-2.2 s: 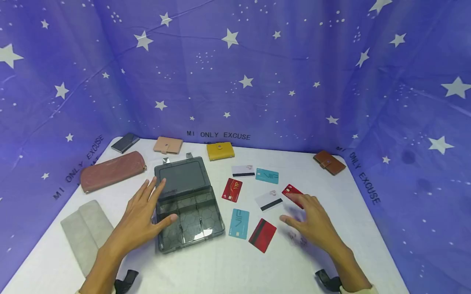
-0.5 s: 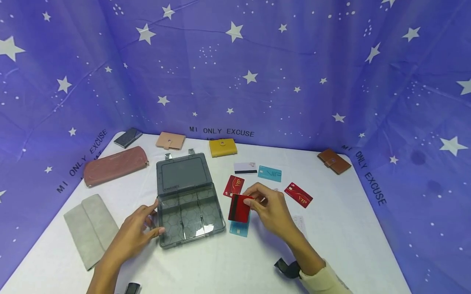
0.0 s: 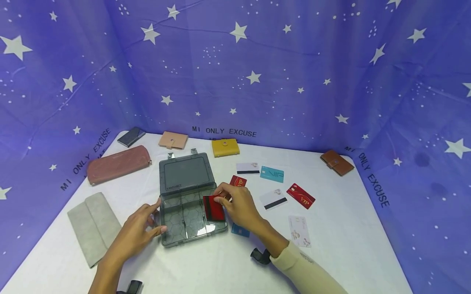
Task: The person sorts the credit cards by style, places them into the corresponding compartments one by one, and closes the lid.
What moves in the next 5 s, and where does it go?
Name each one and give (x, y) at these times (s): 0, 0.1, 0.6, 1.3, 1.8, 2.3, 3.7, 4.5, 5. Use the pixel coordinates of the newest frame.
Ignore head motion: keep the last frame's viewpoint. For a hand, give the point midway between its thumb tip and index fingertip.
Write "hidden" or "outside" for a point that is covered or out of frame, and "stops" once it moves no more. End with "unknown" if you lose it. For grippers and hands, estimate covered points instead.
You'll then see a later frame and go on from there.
red VIP card: (238, 182) (238, 182) (238, 182) (234, 189) (224, 185) (212, 214) stops
white card with black stripe: (248, 168) (248, 168) (248, 168) (248, 168) (248, 168) (248, 168) (237, 178) (196, 207) (194, 222)
right hand: (224, 198) (223, 201) (224, 201) (249, 185) (243, 176) (224, 202) (246, 172) (210, 196) (205, 211)

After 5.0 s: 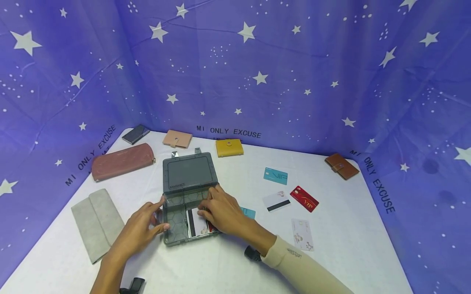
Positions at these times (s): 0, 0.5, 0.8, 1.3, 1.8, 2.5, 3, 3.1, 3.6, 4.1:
teal VIP card: (248, 214) (248, 214) (246, 222) (245, 204) (197, 202) (176, 228) stops
teal VIP card: (276, 176) (276, 176) (276, 176) (276, 176) (276, 176) (276, 176) (276, 176) (276, 176) (275, 174) (247, 179)
right hand: (208, 211) (242, 203) (259, 218) (256, 195) (211, 193) (186, 217) (225, 181) (242, 173) (281, 171) (258, 168)

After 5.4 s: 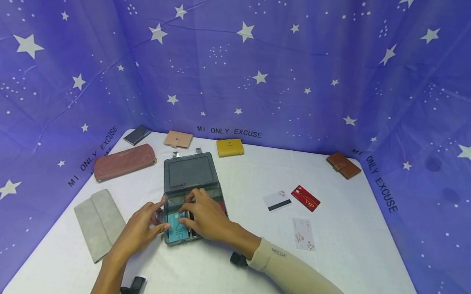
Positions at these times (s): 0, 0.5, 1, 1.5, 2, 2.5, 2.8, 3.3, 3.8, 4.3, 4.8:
white card with black stripe: (277, 200) (273, 201) (269, 202) (229, 198) (196, 216) (198, 222) stops
red VIP card: (305, 198) (305, 198) (305, 198) (305, 198) (305, 198) (305, 198) (305, 198) (303, 196) (264, 198) (218, 205) (216, 220)
right hand: (190, 216) (256, 197) (277, 203) (239, 186) (207, 204) (217, 205) (265, 190) (313, 195) (276, 188) (233, 196) (236, 206)

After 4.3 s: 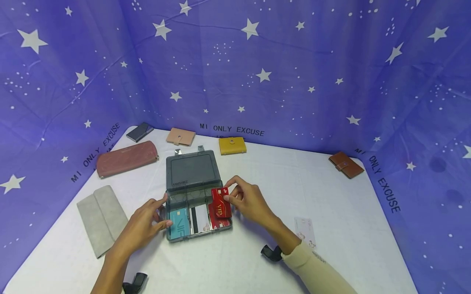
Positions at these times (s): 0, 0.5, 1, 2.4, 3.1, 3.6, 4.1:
gray plastic compartment box with hinged lid: (197, 196) (197, 196) (196, 196) (196, 196) (196, 197) (195, 194) (197, 209)
red VIP card: (222, 203) (220, 218) stops
white floral card: (305, 231) (305, 231) (305, 231) (211, 207) (200, 221) stops
left hand: (180, 209) (180, 209) (180, 209) (180, 209) (180, 209) (180, 209) (168, 199)
right hand: (235, 194) (239, 204) (308, 214) (226, 198) (211, 201) (227, 163) (236, 169)

